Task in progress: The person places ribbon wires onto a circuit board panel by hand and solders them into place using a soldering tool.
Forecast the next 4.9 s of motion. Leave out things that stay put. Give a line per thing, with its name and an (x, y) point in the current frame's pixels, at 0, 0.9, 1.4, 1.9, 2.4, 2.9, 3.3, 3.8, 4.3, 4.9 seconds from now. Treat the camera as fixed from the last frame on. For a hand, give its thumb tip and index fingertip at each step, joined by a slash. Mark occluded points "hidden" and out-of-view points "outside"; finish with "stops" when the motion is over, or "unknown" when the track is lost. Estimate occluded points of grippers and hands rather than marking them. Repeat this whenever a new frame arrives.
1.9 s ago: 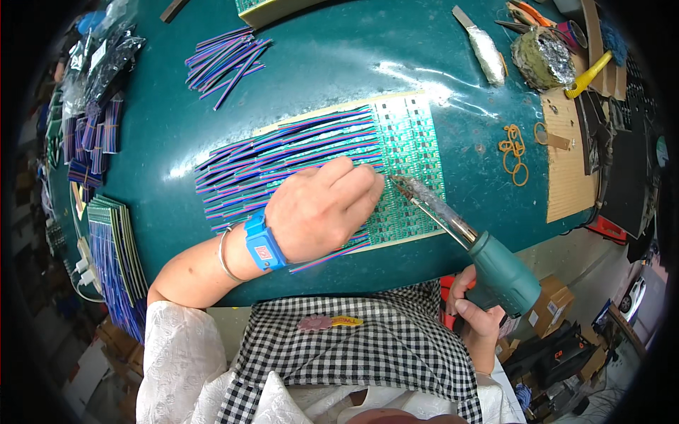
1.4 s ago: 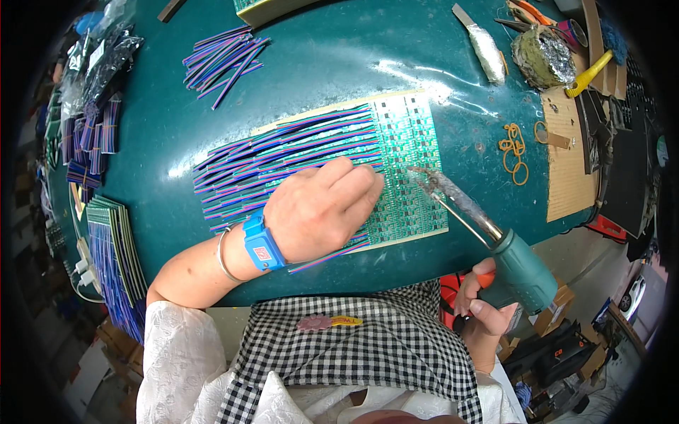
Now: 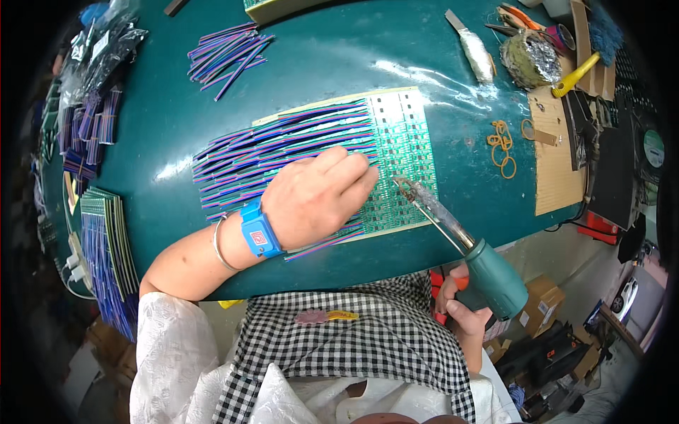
green soldering gun: (486, 268) (503, 251) (523, 225) (523, 211) (521, 211) (520, 212) (517, 232) (498, 261) (488, 257) (499, 257)
purple striped ribbon wire: (361, 157) (364, 158) (325, 175) (325, 175) (325, 175) (325, 175) hidden hidden hidden hidden
purple striped ribbon wire: hidden hidden hidden (265, 64) (273, 63) (279, 40) (346, 145) (359, 174) (370, 169) (370, 169)
left hand: (351, 194)/(375, 170) (353, 198)/(376, 172) (247, 191)/(268, 179) (269, 60)/(259, 54) (275, 56)/(269, 52) (303, 40)/(299, 37) (356, 148)/(372, 134) (348, 195)/(371, 176) (351, 201)/(372, 175) (350, 201)/(372, 175)
right hand: (446, 304)/(454, 265) (458, 292)/(470, 243) (475, 269)/(488, 218) (477, 257)/(490, 207) unknown

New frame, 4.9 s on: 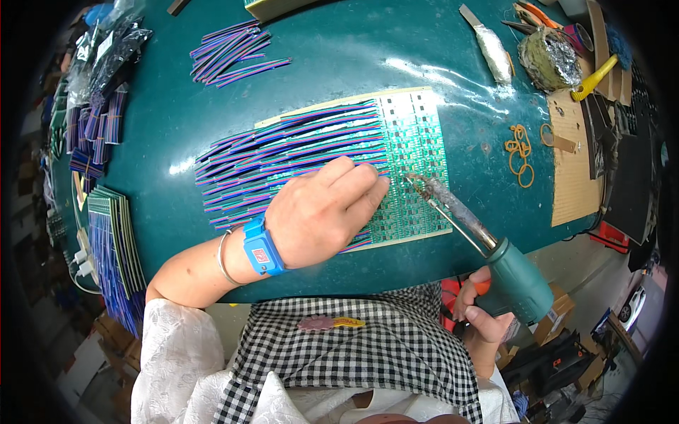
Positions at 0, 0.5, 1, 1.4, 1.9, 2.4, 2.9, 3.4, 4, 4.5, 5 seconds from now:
green soldering gun: (512, 269) (504, 272) (516, 270) (504, 274) (499, 275) (508, 272) (500, 272) (507, 274) (501, 275) (522, 267) (616, 223)
purple striped ribbon wire: (380, 174) (381, 175) (382, 176) (382, 177) (381, 177) (382, 177) (383, 177) (383, 176) (382, 178) (382, 179) (363, 176)
left hand: (359, 207)/(381, 181) (358, 208)/(383, 181) (358, 212)/(386, 183) (357, 213)/(384, 184) (357, 208)/(381, 186) (358, 211)/(382, 185) (358, 211)/(385, 184) (360, 212)/(384, 183) (356, 215)/(384, 183) (357, 215)/(384, 184) (340, 203)/(365, 183)
right hand: (468, 311)/(478, 268) (460, 310)/(469, 280) (468, 311)/(478, 276) (458, 312)/(471, 267) (457, 311)/(469, 286) (462, 312)/(472, 284) (457, 313)/(470, 267) (463, 315)/(472, 271) (460, 312)/(471, 285) (475, 312)/(482, 262) (571, 248)/(585, 195)

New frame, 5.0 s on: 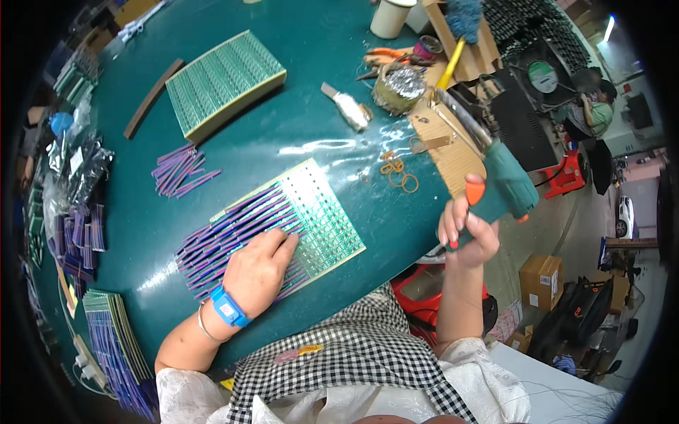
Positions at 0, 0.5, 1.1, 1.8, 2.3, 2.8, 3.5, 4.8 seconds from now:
green soldering gun: (501, 167) (469, 162) (469, 172) (471, 175) (461, 169) (461, 175) (480, 129) (438, 271)
purple striped ribbon wire: (292, 233) (275, 252) (275, 252) (275, 252) (275, 252) (275, 252) (275, 252) hidden
purple striped ribbon wire: hidden hidden hidden hidden hidden hidden (196, 178) (300, 243)
left hand: (284, 258)/(295, 238) (283, 334)/(312, 337) outside outside (412, 381)/(387, 385) (212, 192)/(205, 178) (197, 184)/(195, 178) (299, 256)/(311, 240)
right hand: (469, 210)/(464, 167) (444, 199)/(441, 165) (446, 211)/(441, 174) (450, 216)/(444, 178) (443, 212)/(435, 173) (440, 215)/(432, 179) (454, 169)/(452, 138) (418, 319)/(406, 280)

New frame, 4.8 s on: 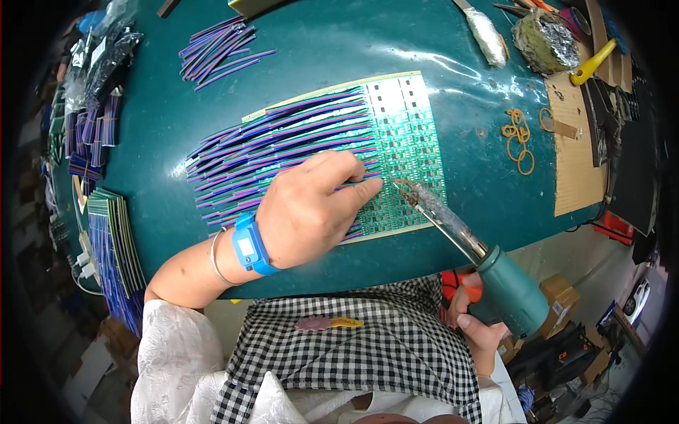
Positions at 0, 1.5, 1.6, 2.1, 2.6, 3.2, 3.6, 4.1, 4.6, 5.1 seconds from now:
green soldering gun: (503, 279) (503, 274) (513, 272) (509, 275) (516, 278) (518, 277) (522, 270) (529, 253) (520, 261) (512, 284)
purple striped ribbon wire: (359, 181) (372, 181) (373, 181) (373, 181) (375, 180) (371, 179) (368, 178) (334, 192) (334, 192) hidden
purple striped ribbon wire: hidden hidden hidden hidden hidden hidden hidden (234, 68) (299, 120) (366, 188)
left hand: (351, 197)/(377, 183) (356, 210)/(375, 185) (351, 210)/(375, 186) stops
right hand: (457, 321)/(466, 271) (457, 315)/(471, 266) (463, 314)/(475, 274) (459, 318)/(476, 258) (469, 317)/(478, 284) (470, 317)/(479, 277) (475, 315)/(484, 262) (480, 301)/(493, 249) (475, 308)/(486, 257) (467, 329)/(478, 281)

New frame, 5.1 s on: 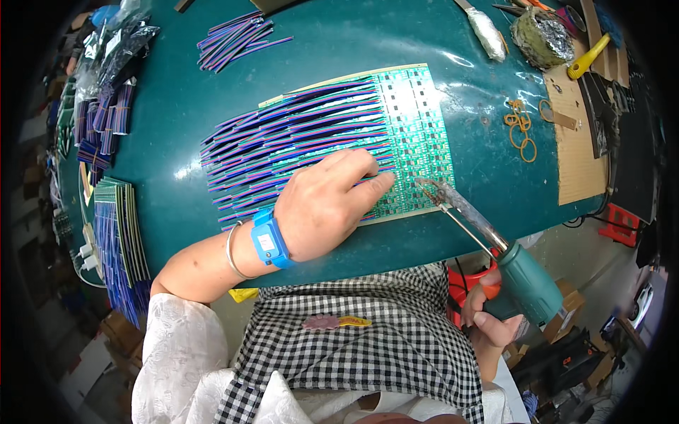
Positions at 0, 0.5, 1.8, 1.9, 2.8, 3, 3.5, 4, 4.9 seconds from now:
green soldering gun: (521, 272) (514, 261) (516, 258) (513, 257) (521, 259) (511, 261) (516, 263) (518, 265) (524, 267)

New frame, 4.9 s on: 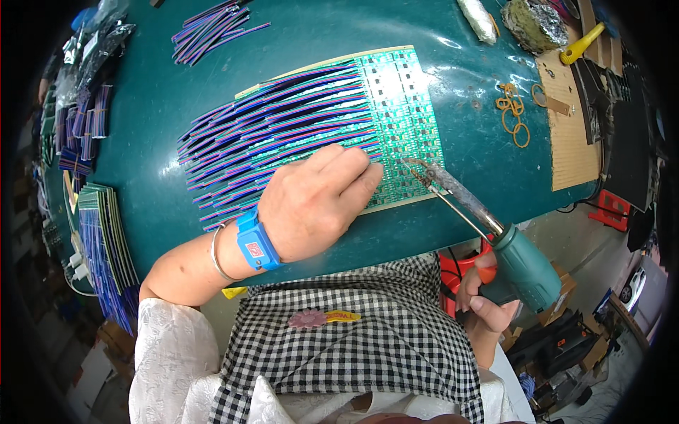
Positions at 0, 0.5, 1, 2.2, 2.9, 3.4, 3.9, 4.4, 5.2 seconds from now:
green soldering gun: (518, 255) (537, 248) (532, 247) (497, 266) (506, 267) (503, 267) stops
purple striped ribbon wire: (372, 160) (334, 176) (334, 176) hidden hidden hidden hidden hidden hidden
purple striped ribbon wire: (236, 36) (236, 36) (249, 40) (364, 178) (367, 175) stops
left hand: (350, 196)/(374, 170) (295, 187)/(308, 171) (260, 34)/(252, 29) (349, 202)/(375, 178) stops
right hand: (473, 306)/(479, 254) (491, 294)/(499, 243) (485, 291)/(496, 240) (454, 305)/(461, 265) (461, 304)/(473, 263) (456, 301)/(463, 280) (455, 304)/(466, 278) (458, 304)/(466, 273) (461, 303)/(469, 271)

